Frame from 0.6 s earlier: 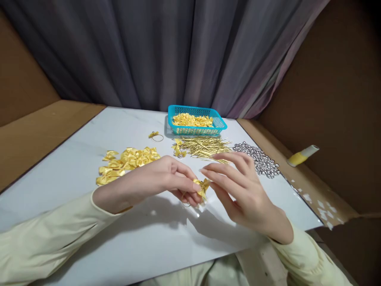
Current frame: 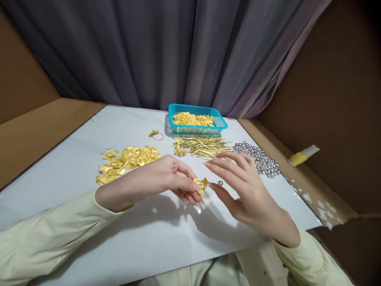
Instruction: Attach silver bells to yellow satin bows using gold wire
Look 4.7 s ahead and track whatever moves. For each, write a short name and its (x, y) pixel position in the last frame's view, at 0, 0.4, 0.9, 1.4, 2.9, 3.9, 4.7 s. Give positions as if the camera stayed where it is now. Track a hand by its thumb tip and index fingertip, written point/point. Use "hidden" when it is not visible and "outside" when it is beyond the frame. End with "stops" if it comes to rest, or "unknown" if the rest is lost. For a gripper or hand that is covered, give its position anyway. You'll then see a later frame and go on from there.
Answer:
yellow satin bow with gold wire loop and bell: (202, 187) (204, 188) (198, 189) (198, 189) (203, 190) (208, 192) (206, 193)
left hand: (205, 189)/(204, 198) (206, 190)/(205, 199) (200, 189)/(202, 198) (203, 192)/(201, 202) (205, 191)/(202, 200) (216, 200)/(203, 201) (216, 202)/(205, 203)
right hand: (214, 182)/(205, 174) (217, 180)/(210, 183) (213, 192)/(197, 183) (221, 186)/(210, 189) (226, 184)/(216, 193) (229, 183)/(222, 187) (222, 190)/(213, 197)

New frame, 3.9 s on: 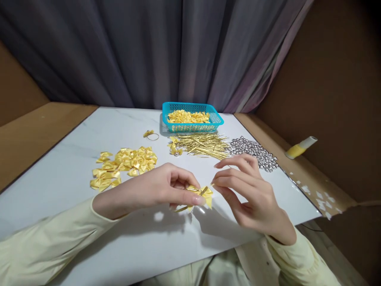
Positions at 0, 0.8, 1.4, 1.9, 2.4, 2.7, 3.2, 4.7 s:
yellow satin bow with gold wire loop and bell: (201, 195) (200, 196) (200, 194) (199, 197) (203, 210) (204, 211) (205, 213) (206, 205)
left hand: (210, 204)/(197, 205) (210, 205)/(200, 206) (208, 196)/(203, 191) (204, 201)/(201, 188) (206, 197)/(193, 220) (209, 197)/(192, 222) (201, 207)/(193, 222) (201, 221)/(200, 234)
right hand: (223, 184)/(216, 189) (217, 192)/(207, 200) (212, 192)/(208, 194) (214, 197)/(209, 209) (211, 202)/(204, 211) (218, 199)/(206, 209) (216, 200)/(205, 209) (221, 220)/(208, 216)

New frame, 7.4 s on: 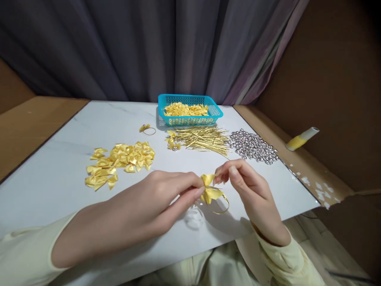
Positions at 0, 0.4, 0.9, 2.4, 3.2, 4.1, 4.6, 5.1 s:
yellow satin bow with gold wire loop and bell: (209, 190) (207, 195) (208, 192) (209, 190) (209, 189) (206, 191) (196, 188) (197, 192)
left hand: (201, 192)/(201, 203) (205, 193)/(200, 207) (205, 194)/(203, 209) (207, 199)/(208, 212) (202, 197)/(199, 217) unknown
right hand: (229, 170)/(219, 177) (217, 193)/(214, 198) (220, 197)/(221, 205) (238, 207)/(227, 210) (240, 203)/(236, 221) (234, 203)/(233, 221) (223, 198)/(218, 213) (230, 201)/(220, 207)

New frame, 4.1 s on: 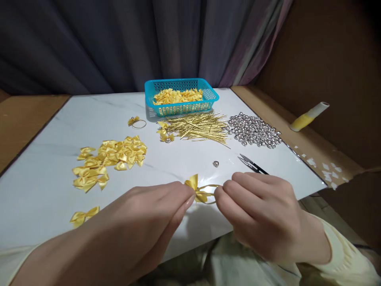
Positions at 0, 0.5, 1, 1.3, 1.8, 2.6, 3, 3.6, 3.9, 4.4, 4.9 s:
yellow satin bow with gold wire loop and bell: (196, 190) (184, 186) (184, 192) (189, 199) (184, 201) (186, 220) (186, 201) (185, 210) (187, 194) (197, 190) (198, 200)
right hand: (227, 203)/(228, 221) (215, 197)/(211, 212) (224, 199)/(212, 208) (216, 193)/(212, 210) (220, 195)/(215, 213) (240, 211)/(226, 221) (242, 216)/(229, 220) (225, 222)/(210, 234) (222, 220)/(205, 233) (225, 220)/(210, 236) (241, 224)/(215, 233)

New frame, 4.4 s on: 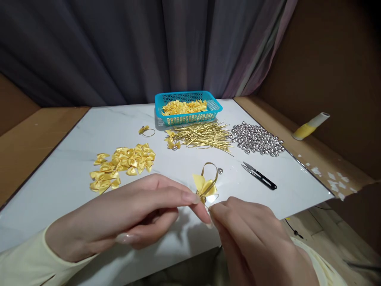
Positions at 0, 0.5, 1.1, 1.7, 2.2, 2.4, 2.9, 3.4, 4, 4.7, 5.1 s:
yellow satin bow with gold wire loop and bell: (205, 191) (205, 200) (209, 204) (208, 205) (206, 206) (205, 209) (183, 190) (179, 180) (183, 178) stops
left hand: (203, 196)/(216, 233) (200, 212)/(194, 240) (204, 221)/(183, 251) (198, 230)/(179, 247) (197, 227)/(175, 248) (192, 219)/(169, 245) (176, 204)/(164, 228) (176, 199)/(163, 221) (182, 195)/(168, 217) (174, 191)/(169, 212) (178, 188)/(175, 210)
right hand: (230, 219)/(217, 232) (244, 223)/(221, 230) (248, 221)/(244, 243) (252, 230)/(251, 249) (240, 219)/(242, 242) (225, 210)/(237, 241) (213, 196)/(210, 217) (206, 202)/(192, 213) (191, 199)/(186, 214) (206, 195)/(194, 197) (198, 208)/(186, 200)

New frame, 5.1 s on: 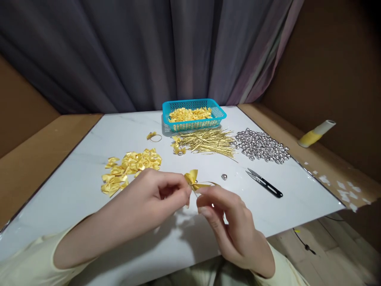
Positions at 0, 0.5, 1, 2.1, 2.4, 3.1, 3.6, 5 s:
yellow satin bow with gold wire loop and bell: (192, 181) (194, 184) (194, 186) (195, 194) (195, 192) (190, 185) (195, 190) (205, 194)
left hand: (186, 190)/(184, 211) (185, 196)/(185, 217) (186, 199)/(179, 221) (182, 209)/(180, 231) (183, 206)/(181, 231) (177, 205)/(179, 222) (176, 210)/(181, 230) (178, 202)/(192, 208)
right hand: (206, 209)/(195, 201) (220, 194)/(190, 215) (213, 174)/(199, 206) (204, 207)/(213, 205) (206, 209)/(213, 208) (201, 207)/(201, 198) (215, 205)/(204, 213) (208, 202)/(207, 217)

